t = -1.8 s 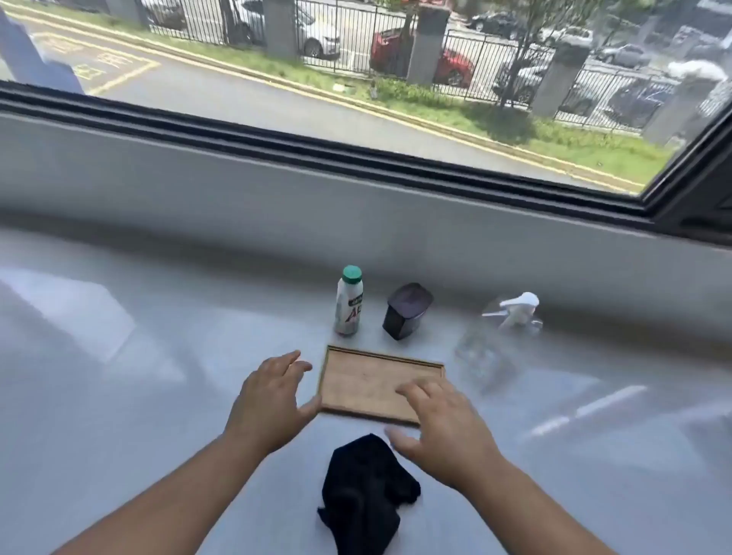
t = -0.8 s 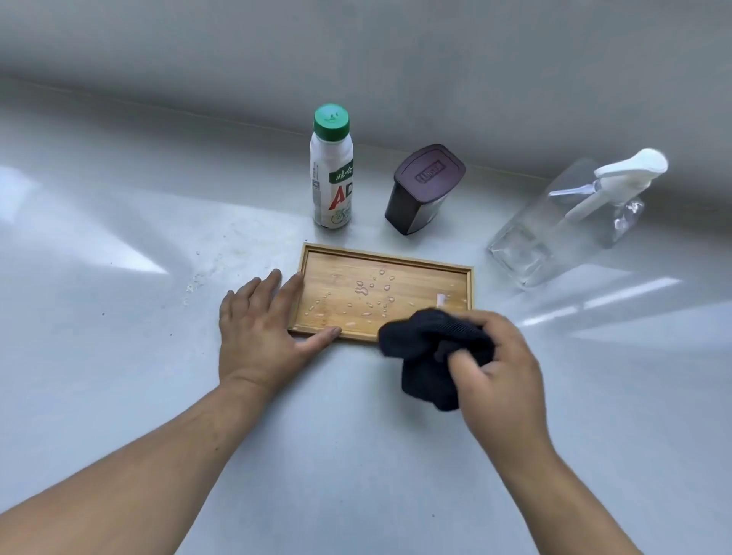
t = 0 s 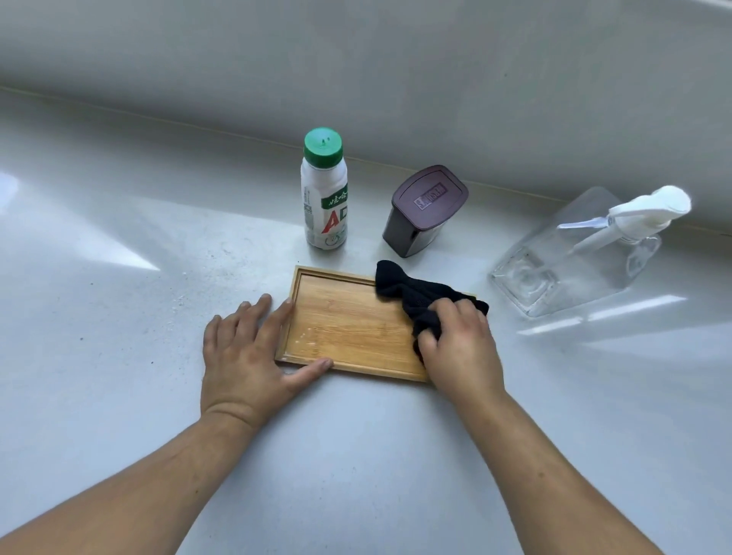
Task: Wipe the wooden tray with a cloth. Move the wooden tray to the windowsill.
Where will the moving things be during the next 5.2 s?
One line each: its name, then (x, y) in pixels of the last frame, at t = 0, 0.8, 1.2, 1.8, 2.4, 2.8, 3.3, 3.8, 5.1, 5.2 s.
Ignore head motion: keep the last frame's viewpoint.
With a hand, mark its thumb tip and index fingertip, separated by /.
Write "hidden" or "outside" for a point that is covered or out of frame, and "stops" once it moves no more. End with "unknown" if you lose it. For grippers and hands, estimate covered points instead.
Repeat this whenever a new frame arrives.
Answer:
wooden tray: (377, 326) (377, 326) (377, 326) (377, 326) (377, 326) (377, 326) (383, 321) (402, 342) outside outside
black cloth: (429, 303) (348, 300) (313, 317) (405, 334) (394, 322) (340, 445) stops
left hand: (327, 357)/(284, 304) (323, 360)/(281, 311) (304, 361)/(271, 303) (331, 358)/(284, 306) (329, 358)/(286, 306) (329, 359)/(286, 306) (315, 314)/(297, 299) (321, 341)/(315, 322) outside/(722, 380) outside
right hand: (430, 335)/(435, 320) (327, 295)/(336, 281) (289, 330)/(300, 330) (434, 330)/(442, 338) (409, 330)/(413, 325) (346, 484)/(347, 466) (508, 331)/(499, 324) (595, 342)/(531, 347) outside outside

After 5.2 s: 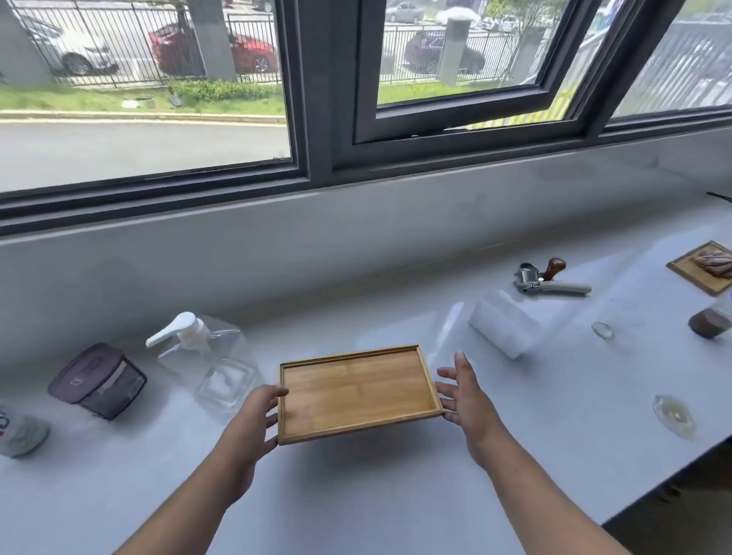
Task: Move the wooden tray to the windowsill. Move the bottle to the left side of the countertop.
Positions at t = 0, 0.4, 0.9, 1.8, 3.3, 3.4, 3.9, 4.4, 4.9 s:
wooden tray: (357, 392) (359, 346) (346, 317) (336, 309) stops
white bottle with green cap: (16, 433) (16, 433) (16, 433) (16, 433) (16, 433) (16, 433) outside outside hidden
left hand: (282, 392)/(292, 391) (300, 344)/(305, 347) (301, 307)/(305, 321) (315, 311)/(301, 309) outside outside outside outside unknown
right hand: (458, 353)/(434, 372) (442, 298)/(422, 319) (410, 271)/(394, 292) (387, 291)/(392, 290) outside/(9, 458) (2, 455)/(29, 441) (1, 441)/(5, 442) outside unknown

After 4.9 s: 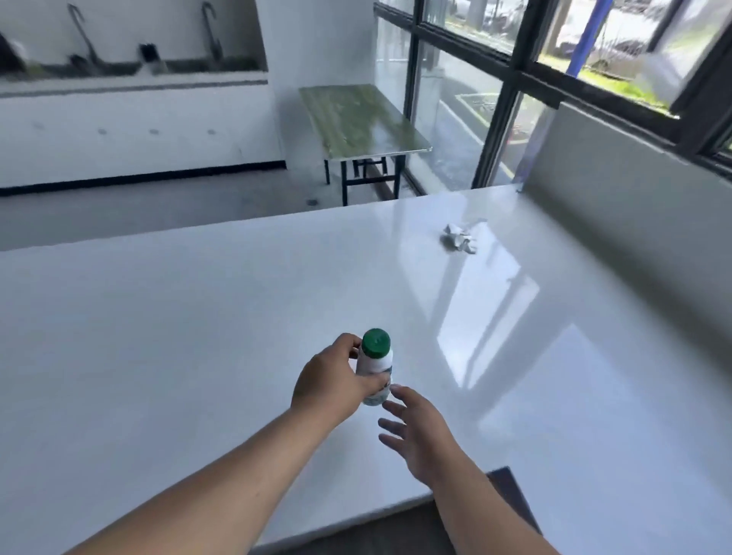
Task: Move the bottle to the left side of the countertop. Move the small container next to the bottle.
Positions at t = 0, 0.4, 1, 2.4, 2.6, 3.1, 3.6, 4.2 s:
white bottle with green cap: (374, 366) (205, 384) (191, 401) stops
small purple-lidded container: hidden hidden hidden outside outside outside (368, 366) (268, 364)
left hand: (389, 372)/(367, 348) (202, 384)/(180, 371) (241, 329)/(224, 296) outside outside outside (384, 381)/(362, 329) (269, 377)/(252, 337)
right hand: (392, 395)/(385, 393) (210, 403)/(211, 407) (285, 353)/(309, 334) outside outside outside (381, 382)/(373, 387) (269, 372)/(263, 379)

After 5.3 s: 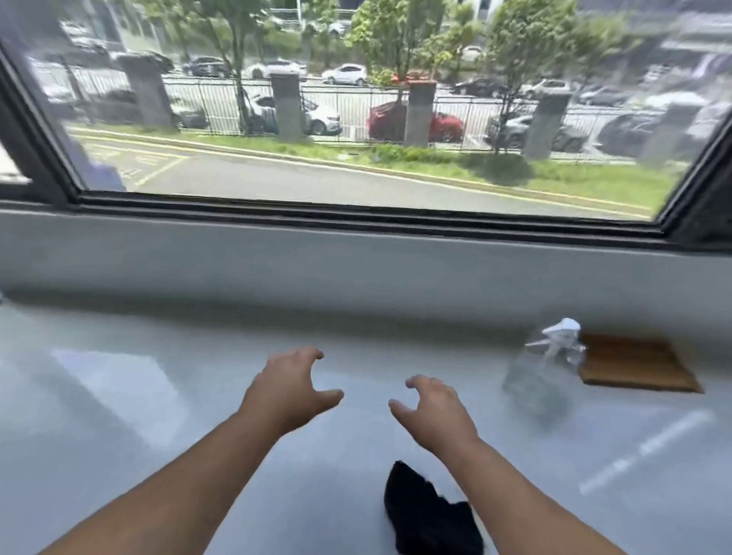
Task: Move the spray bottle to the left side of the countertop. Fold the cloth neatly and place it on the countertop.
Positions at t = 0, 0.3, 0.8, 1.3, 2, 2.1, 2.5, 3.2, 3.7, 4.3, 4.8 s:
clear pump bottle: (544, 372) (544, 372) (523, 372) (381, 341) outside hidden hidden hidden hidden hidden hidden
left hand: (341, 391)/(321, 351) (495, 366)/(473, 332) (584, 369)/(551, 321) (416, 339)/(386, 303) unknown
right hand: (393, 400)/(406, 383) (526, 394)/(526, 399) (557, 398)/(552, 382) (413, 368)/(407, 358) unknown

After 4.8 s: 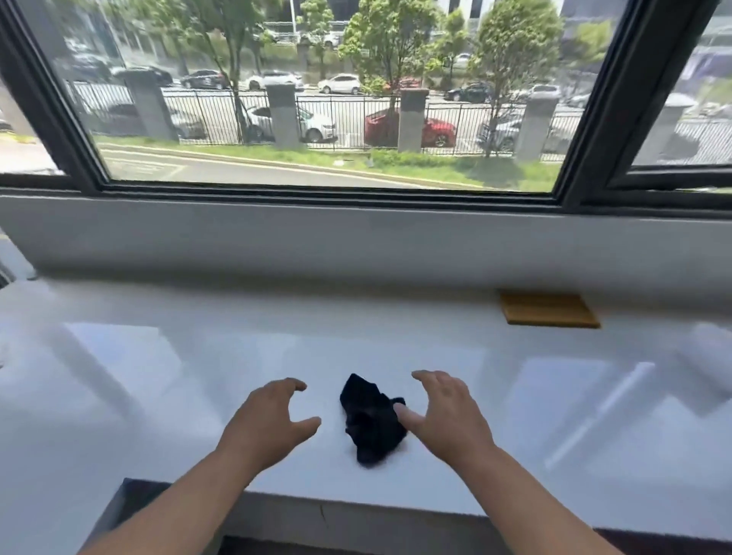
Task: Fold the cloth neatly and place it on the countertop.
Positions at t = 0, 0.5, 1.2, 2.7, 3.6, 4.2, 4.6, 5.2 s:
black cloth: (373, 419) (373, 421) (392, 356) (405, 292) (414, 288) (400, 283) (394, 283) (399, 307)
left hand: (318, 414)/(305, 380) (364, 420)/(360, 407) (386, 302)/(390, 302) (394, 286)/(383, 266) (382, 237)/(401, 250) (380, 219)/(410, 234) (366, 255)/(372, 253) (350, 287)/(357, 287)
right hand: (399, 402)/(414, 370) (412, 428)/(418, 416) (385, 346)/(395, 340) (413, 232)/(402, 256) (432, 239)/(423, 256) (431, 258)/(390, 296) (424, 270)/(409, 263) (442, 287)/(442, 287)

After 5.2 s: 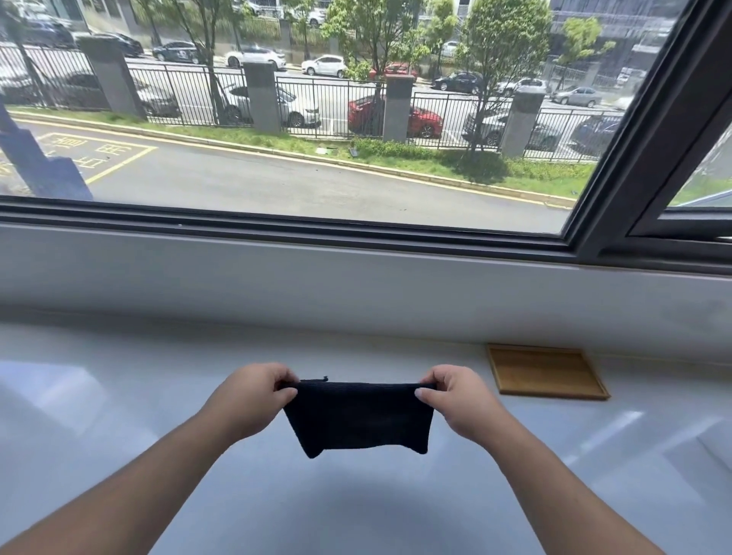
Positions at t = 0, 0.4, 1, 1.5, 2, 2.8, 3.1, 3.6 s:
black cloth: (358, 414) (373, 407) (382, 390) (374, 387) (371, 418) (364, 448) (353, 473) (356, 473)
left hand: (288, 389)/(296, 391) (289, 408)/(293, 401) (291, 385)/(297, 387) (295, 359)/(299, 364) (376, 396)/(394, 391) (358, 436)/(355, 430) (345, 487)/(332, 443) (361, 406)/(339, 368)
right hand: (419, 393)/(419, 397) (425, 368)/(424, 376) (440, 331)/(434, 337) (440, 350)/(435, 354) (370, 377)/(359, 385) (378, 454)/(375, 422) (377, 484)/(376, 449) (362, 409)/(378, 376)

